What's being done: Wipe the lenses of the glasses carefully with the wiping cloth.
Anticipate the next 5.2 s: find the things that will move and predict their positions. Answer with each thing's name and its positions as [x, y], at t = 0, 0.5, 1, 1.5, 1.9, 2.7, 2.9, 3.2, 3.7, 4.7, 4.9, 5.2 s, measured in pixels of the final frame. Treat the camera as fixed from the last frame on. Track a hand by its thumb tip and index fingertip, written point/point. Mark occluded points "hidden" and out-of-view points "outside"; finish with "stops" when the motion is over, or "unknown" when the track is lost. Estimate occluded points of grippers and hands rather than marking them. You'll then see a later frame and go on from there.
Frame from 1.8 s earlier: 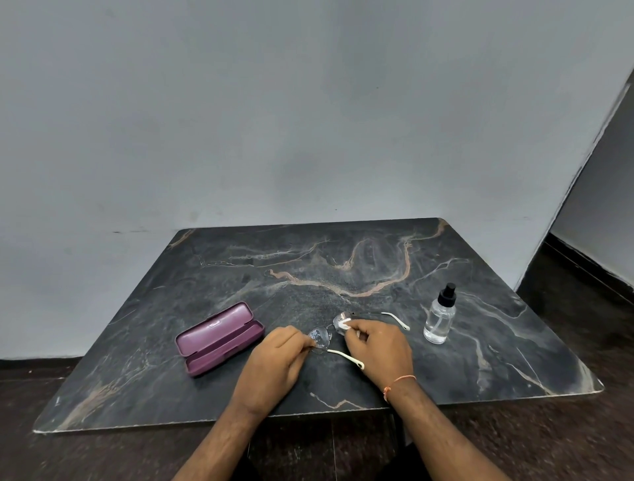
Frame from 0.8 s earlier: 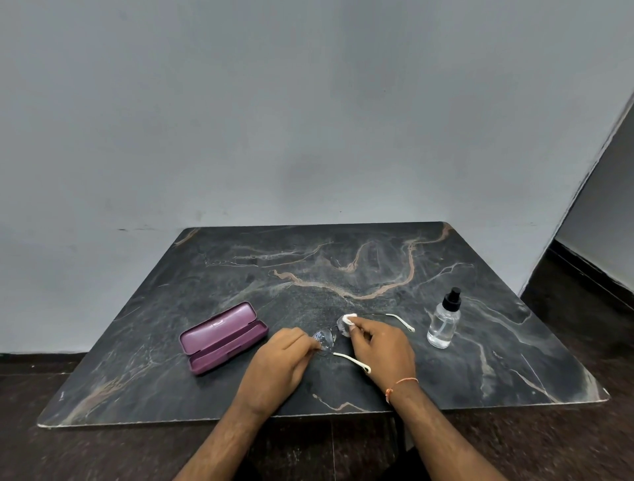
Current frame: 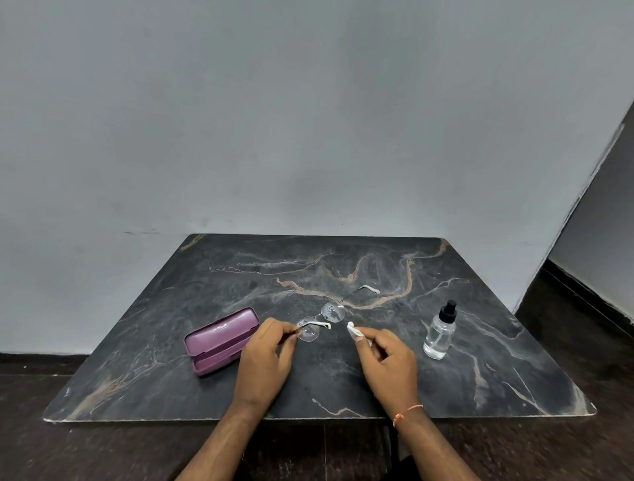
thin metal-framed glasses: [320, 320] [329, 325] [343, 337] [363, 305] [372, 308] [347, 315] [339, 313] [341, 310] [345, 320] [342, 320] [337, 314] [337, 315]
white wiping cloth: [354, 330] [348, 322] [354, 274] [406, 255] [403, 269] [390, 281] [392, 294] [341, 325] [323, 333] [325, 334] [337, 323] [323, 334]
left hand: [297, 337]/[299, 335] [320, 323]/[320, 312] [351, 311]/[352, 300] [304, 304]/[324, 286] [325, 309]/[345, 307] [307, 319]/[315, 335] [307, 321]/[311, 333] [312, 323]/[315, 334] [317, 335]/[323, 337] [315, 331]/[321, 338] [310, 325]/[316, 337] [306, 322]/[313, 335]
right hand: [357, 335]/[352, 329] [355, 333]/[350, 323] [360, 279]/[356, 270] [406, 248]/[401, 247] [402, 269]/[403, 261] [389, 275]/[387, 274] [388, 290]/[387, 293] [344, 330]/[344, 326] [328, 342]/[325, 329] [329, 342]/[325, 333] [338, 333]/[337, 321] [329, 343]/[324, 333]

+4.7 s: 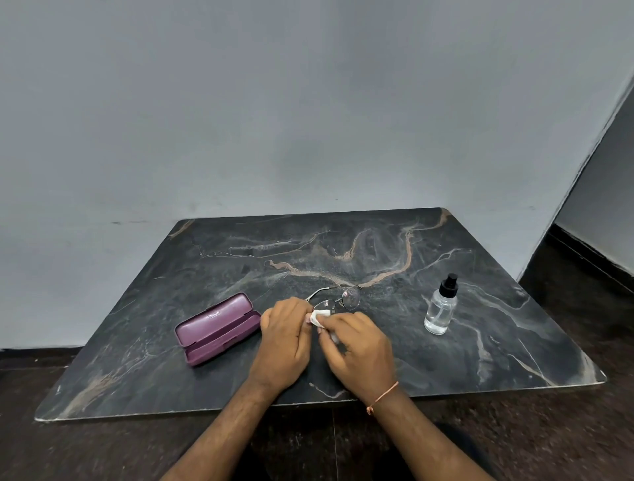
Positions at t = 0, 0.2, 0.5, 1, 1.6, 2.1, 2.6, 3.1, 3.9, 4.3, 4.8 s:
thin metal-framed glasses: [337, 301] [331, 296] [331, 297] [333, 299] [328, 306] [329, 305] [330, 306] [336, 306] [330, 314] [328, 313] [327, 311]
white wiping cloth: [319, 317] [332, 305] [318, 317] [319, 317] [338, 310] [340, 309] [341, 313] [372, 300] [342, 306] [341, 307] [340, 310]
left hand: [309, 315]/[316, 321] [303, 309]/[310, 321] [298, 306]/[306, 318] [303, 308]/[312, 318] [310, 315]/[316, 326] [309, 314]/[316, 325] [303, 314]/[310, 325] [304, 316]/[308, 325] [309, 321]/[311, 330] [304, 317]/[308, 328] [303, 315]/[306, 326]
right hand: [324, 325]/[319, 315] [334, 315]/[331, 302] [324, 326]/[319, 316] [326, 325]/[320, 315] [340, 315]/[336, 304] [341, 315]/[338, 305] [340, 315]/[338, 308] [369, 297]/[368, 295] [344, 312]/[341, 305] [342, 313]/[340, 307] [342, 318]/[338, 310]

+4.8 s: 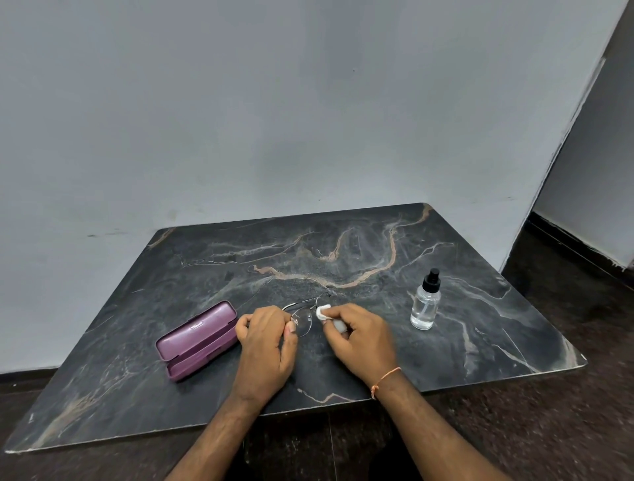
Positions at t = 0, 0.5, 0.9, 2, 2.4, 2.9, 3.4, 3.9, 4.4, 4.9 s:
white wiping cloth: [325, 312] [339, 310] [327, 304] [333, 318] [336, 307] [338, 315] [334, 312] [325, 311] [335, 315] [342, 311]
right hand: [328, 320]/[323, 312] [336, 311]/[334, 308] [329, 311]/[326, 302] [331, 321]/[330, 317] [334, 311]/[332, 305] [335, 316]/[334, 314] [331, 315]/[329, 310] [329, 318]/[324, 310] [335, 317]/[330, 310] [341, 314]/[338, 308]

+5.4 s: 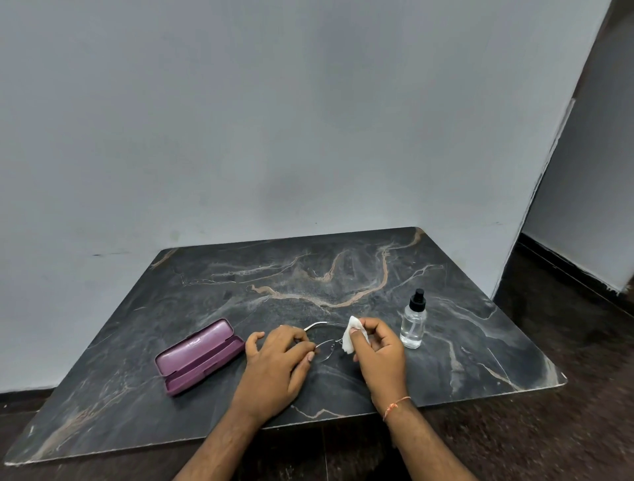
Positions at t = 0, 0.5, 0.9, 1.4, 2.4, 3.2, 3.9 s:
white wiping cloth: [353, 333] [356, 335] [354, 335] [312, 367] [237, 394] [219, 399] [193, 355]
left hand: [308, 354]/[315, 351] [313, 358]/[319, 340] [301, 359]/[304, 336] [315, 397]/[309, 353] [226, 398]/[237, 377] [179, 385]/[198, 382] [172, 365]/[166, 377]
right hand: [351, 327]/[352, 326] [358, 329]/[358, 327] [355, 331]/[356, 327] [312, 360]/[312, 352] [240, 397]/[241, 374] [228, 402]/[232, 392] [216, 343]/[225, 341]

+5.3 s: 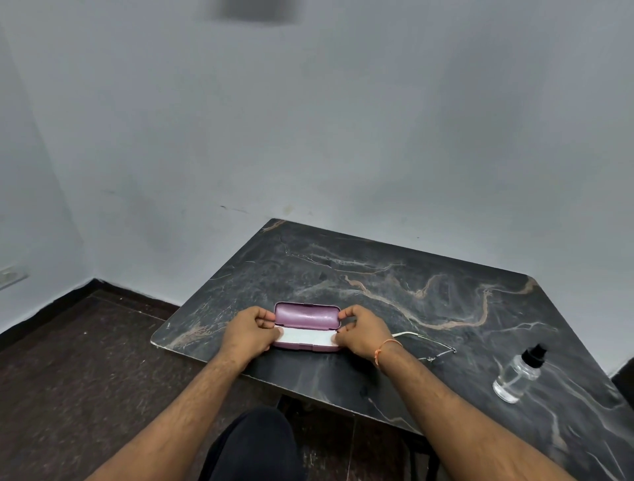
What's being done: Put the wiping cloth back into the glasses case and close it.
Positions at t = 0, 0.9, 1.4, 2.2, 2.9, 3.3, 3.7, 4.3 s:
thin metal-framed glasses: [428, 352] [428, 352] [426, 363] [421, 363] [420, 365] [422, 366] [422, 363] [423, 360]
white wiping cloth: [306, 337] [317, 336] [317, 336] [317, 336] [317, 336] [317, 336] [317, 336] [351, 353]
purple glasses case: [307, 327] [312, 328] [312, 328] [312, 328] [312, 328] [312, 328] [311, 328] [346, 341]
left hand: [279, 331]/[274, 321] [392, 368]/[384, 347] [390, 371]/[385, 348] [379, 361]/[379, 342] [375, 356]/[385, 350] [382, 355]/[389, 348] [282, 308]/[274, 304] [309, 324]/[313, 339]
right hand: [333, 341]/[337, 320] [455, 360]/[457, 344] [445, 361]/[449, 350] [446, 372]/[447, 363] [447, 376]/[447, 367] [452, 377]/[452, 372] [457, 376]/[454, 367] [459, 373]/[453, 364]

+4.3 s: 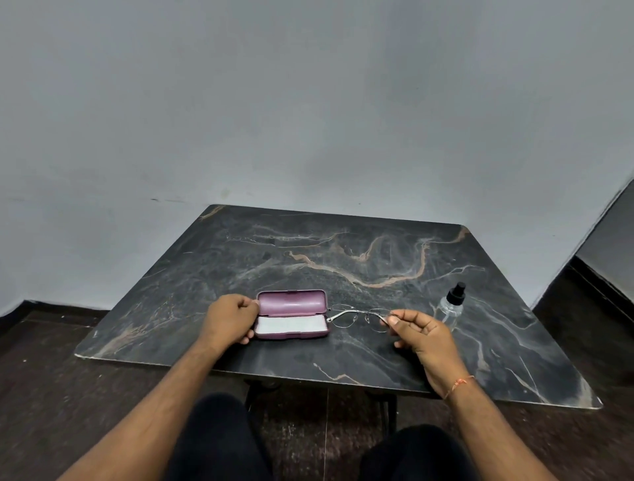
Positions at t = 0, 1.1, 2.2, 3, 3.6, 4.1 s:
thin metal-framed glasses: [359, 317] [344, 334] [348, 331] hidden hidden hidden
white wiping cloth: [290, 324] [345, 338] [345, 338] hidden hidden hidden
purple glasses case: [291, 314] [344, 323] [348, 326] [349, 333] [344, 327] [348, 321]
left hand: [251, 304]/[257, 318] [305, 306]/[310, 313] [306, 314]/[314, 306] [321, 331]/[320, 316] [323, 341]/[321, 311] [328, 334]/[321, 297]
right hand: [392, 323]/[389, 315] [375, 336]/[375, 331] [368, 353]/[380, 301] [372, 341]/[378, 327] [365, 337]/[373, 314] [367, 331]/[380, 302]

